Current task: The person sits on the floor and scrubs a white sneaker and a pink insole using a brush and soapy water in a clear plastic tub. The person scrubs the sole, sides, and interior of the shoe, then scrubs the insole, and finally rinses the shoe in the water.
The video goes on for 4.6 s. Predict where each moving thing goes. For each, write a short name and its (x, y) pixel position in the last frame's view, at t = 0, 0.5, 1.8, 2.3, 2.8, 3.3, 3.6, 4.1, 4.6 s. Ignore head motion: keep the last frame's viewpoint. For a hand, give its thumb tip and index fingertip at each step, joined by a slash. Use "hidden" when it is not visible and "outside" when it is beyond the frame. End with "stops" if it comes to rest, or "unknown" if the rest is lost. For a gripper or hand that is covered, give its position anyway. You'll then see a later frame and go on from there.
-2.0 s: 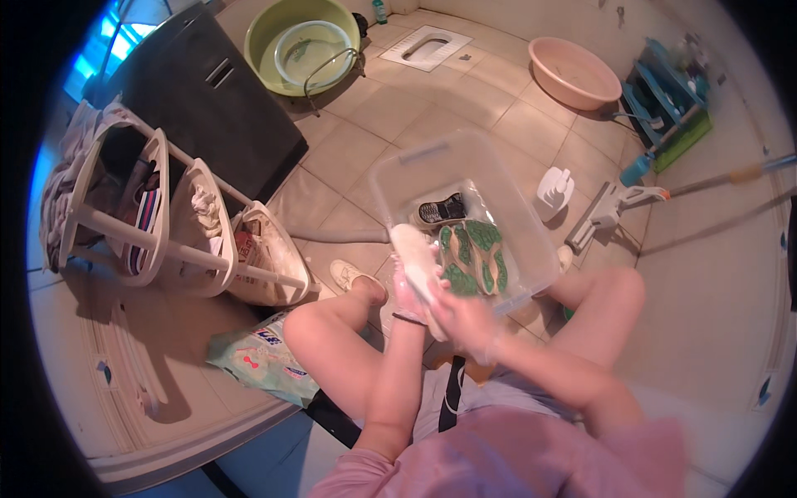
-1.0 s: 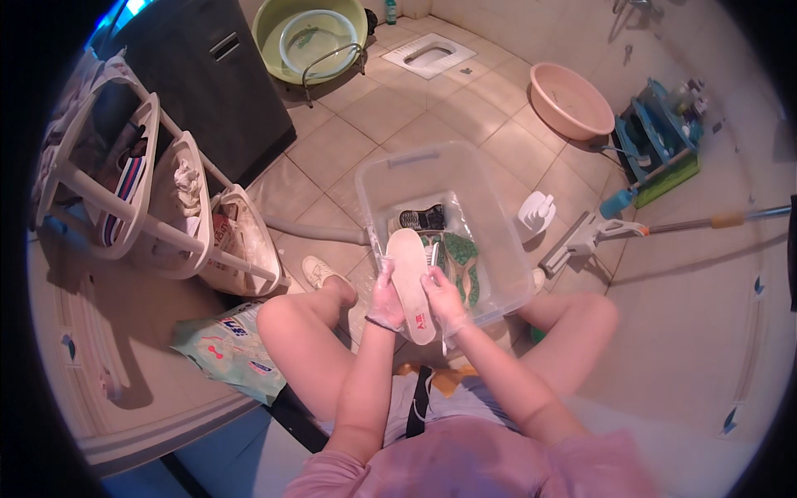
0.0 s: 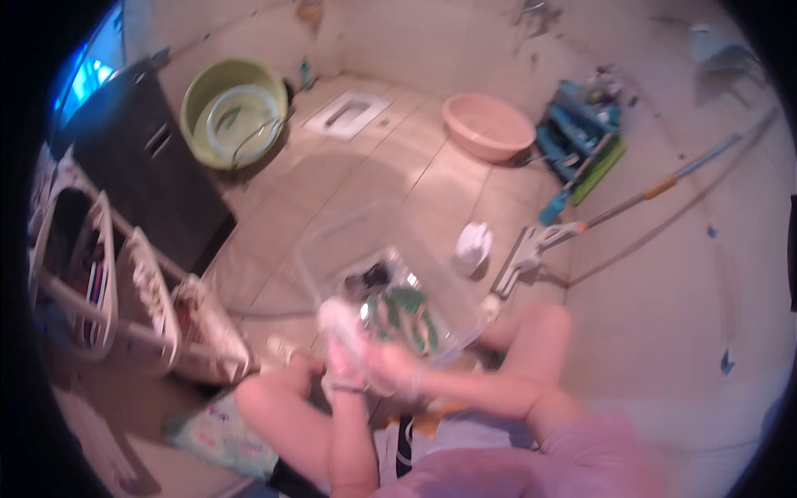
white scrub brush: (359, 341) (350, 361) (396, 284) (400, 286) (388, 277) (394, 272) (383, 295) (371, 303) (382, 271)
pale pink insole: (347, 336) (337, 343) (379, 275) (384, 274) (382, 278) (380, 282) (379, 286) (367, 300) (378, 314)
left hand: (328, 330)/(355, 315) (318, 334)/(352, 323) (387, 283)/(385, 273) (390, 282)/(388, 271) (371, 296)/(354, 294) (372, 275)/(367, 275) (364, 278)/(386, 277) (346, 288)/(373, 286) (362, 293)/(383, 294)
right hand: (366, 350)/(363, 339) (366, 376)/(359, 356) (394, 295)/(406, 286) (396, 297)/(405, 293) (400, 286)/(399, 284) (392, 285)/(391, 284) (387, 307)/(390, 292) (383, 311)/(378, 305) (390, 287)/(389, 281)

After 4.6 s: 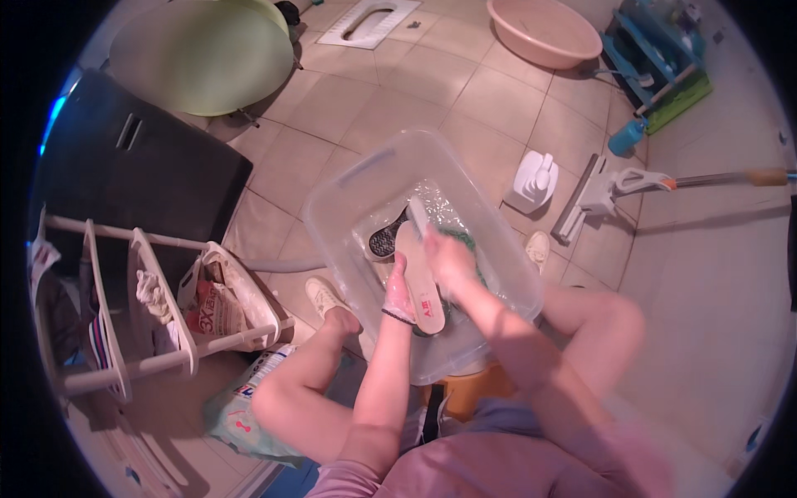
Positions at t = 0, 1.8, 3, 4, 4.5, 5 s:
white scrub brush: (422, 223) (442, 211) (454, 258) (448, 250) (437, 263) (424, 257)
pale pink insole: (418, 276) (444, 226) (436, 302) stops
white sneaker with black sole: (391, 235) (391, 235) (399, 225) (426, 280) (417, 296) (402, 301)
left hand: (398, 250)/(426, 249) (421, 225)/(448, 225) (395, 240)/(390, 219) (404, 289)/(403, 282) (402, 272)/(397, 269) (368, 282)/(390, 267)
right hand: (433, 245)/(432, 234) (446, 235)/(447, 233) (463, 271)/(466, 272) (437, 275)/(437, 255) (435, 281)/(427, 272) (430, 279)/(424, 264)

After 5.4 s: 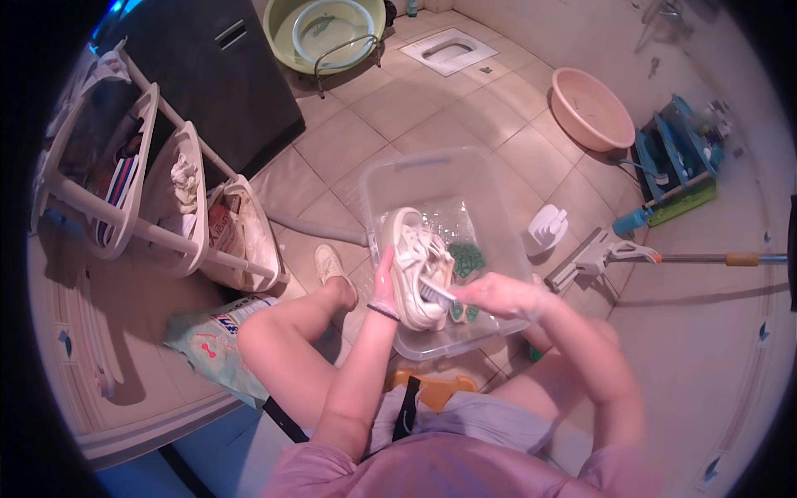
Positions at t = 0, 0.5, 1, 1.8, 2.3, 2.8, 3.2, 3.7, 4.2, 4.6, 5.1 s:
white scrub brush: (443, 295) (439, 278) (434, 300) (426, 281) (462, 243) (457, 258) (450, 253) hidden hidden hidden (446, 252)
white sneaker with black sole: (418, 268) (407, 265) (395, 254) (389, 244) (432, 234) (436, 235) (426, 227) (446, 240) (438, 236) (430, 246) (396, 265)
left hand: (389, 244)/(420, 239) (377, 245)/(411, 241) (371, 237)/(408, 231) (379, 223)/(418, 224) (404, 211)/(435, 216) (418, 209)/(450, 218) (410, 199)/(444, 210) (454, 237)/(442, 205) (441, 238)/(441, 216) (423, 245)/(430, 231) (402, 280)/(365, 245)
right hand: (458, 293)/(454, 293) (450, 299)/(447, 284) (446, 295)/(436, 295) (447, 282)/(434, 275) (456, 240)/(443, 246) (463, 270)/(453, 257) (457, 263)/(447, 248) (466, 258)/(460, 248) (464, 262)/(459, 254) (462, 268)/(457, 267) (469, 290)/(468, 272)

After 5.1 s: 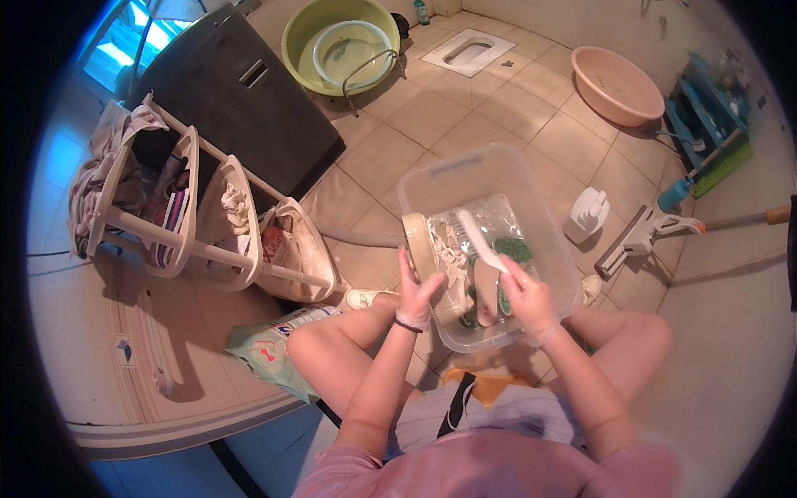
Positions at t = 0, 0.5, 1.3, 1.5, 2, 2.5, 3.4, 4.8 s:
white scrub brush: (481, 244) (446, 226) (458, 200) (457, 253) (450, 196) (492, 210) (502, 257) (442, 230)
white sneaker with black sole: (437, 263) (420, 237) (449, 248) (436, 238) (447, 258) (462, 270) (438, 261) (429, 298)
left hand: (442, 276)/(406, 247) (448, 262)/(391, 214) (475, 267)/(432, 218) (462, 260)/(418, 216) (464, 280)/(433, 222) (450, 285)/(453, 243) (413, 265)/(439, 234) (409, 255)/(422, 262)
right hand: (506, 279)/(504, 262) (457, 253)/(457, 223) (464, 227)/(469, 203) (460, 263)/(460, 236) (461, 222)/(466, 198) (484, 227)/(484, 223) (473, 257)/(474, 255) (446, 261)/(448, 231)

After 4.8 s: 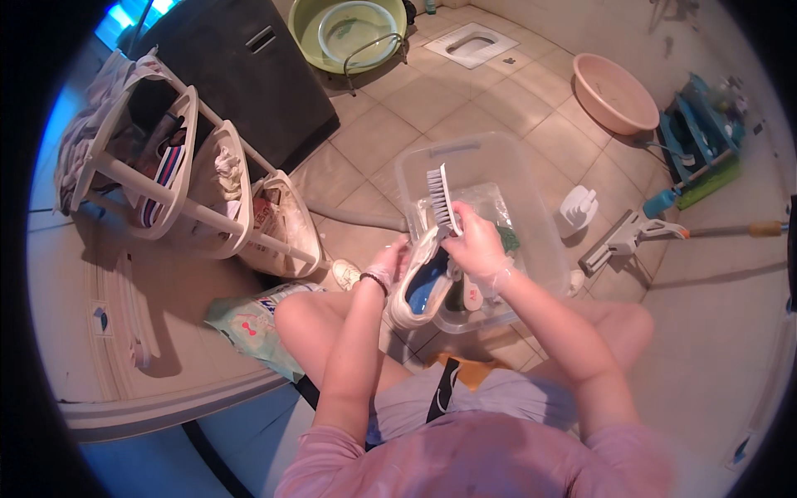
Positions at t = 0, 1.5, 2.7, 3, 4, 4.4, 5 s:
white scrub brush: (445, 208) (509, 215) (504, 221) (492, 199) (479, 241) (462, 257) (427, 267)
white sneaker with black sole: (423, 276) (463, 218) (467, 238) (461, 229) (428, 269) (416, 284) (410, 282)
left hand: (404, 233)/(416, 242) (448, 197)/(473, 194) (467, 219)/(475, 214) (447, 204)/(465, 201) (446, 278)/(441, 258) (388, 265)/(412, 264) (386, 261)/(416, 264)
right hand: (447, 238)/(450, 209) (511, 238)/(516, 209) (511, 251)/(513, 226) (505, 227)/(501, 205) (477, 260)/(489, 250) (462, 257)/(467, 269) (442, 264)/(447, 276)

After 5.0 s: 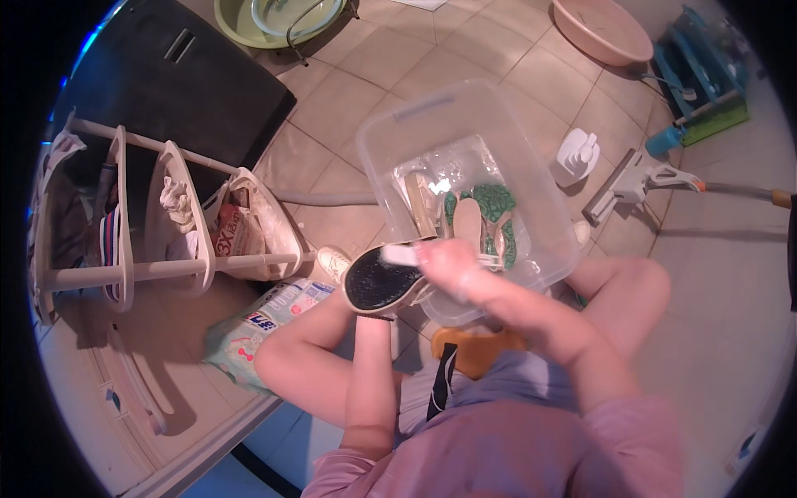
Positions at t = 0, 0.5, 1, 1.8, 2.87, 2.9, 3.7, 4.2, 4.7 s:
white scrub brush: (408, 255) (482, 216) (499, 185) (505, 210) hidden hidden hidden hidden hidden
white sneaker with black sole: (392, 275) (389, 254) (432, 177) (442, 168) (424, 186) (426, 186) (418, 181) (437, 198) (442, 193)
left hand: (361, 257)/(395, 253) (380, 252)/(381, 242) (466, 167)/(460, 173) (448, 155)/(447, 155) (378, 173)/(395, 164) (378, 173)/(394, 164) (400, 160)/(417, 154) (422, 172)/(438, 170) (403, 171)/(426, 168)
right hand: (423, 251)/(433, 260) (485, 210)/(494, 226) (505, 189)/(508, 199) (503, 214)/(502, 222) (446, 206)/(452, 174) (449, 199)/(452, 172) (469, 175)/(446, 180) (447, 157)/(429, 164) (470, 172)/(451, 169)

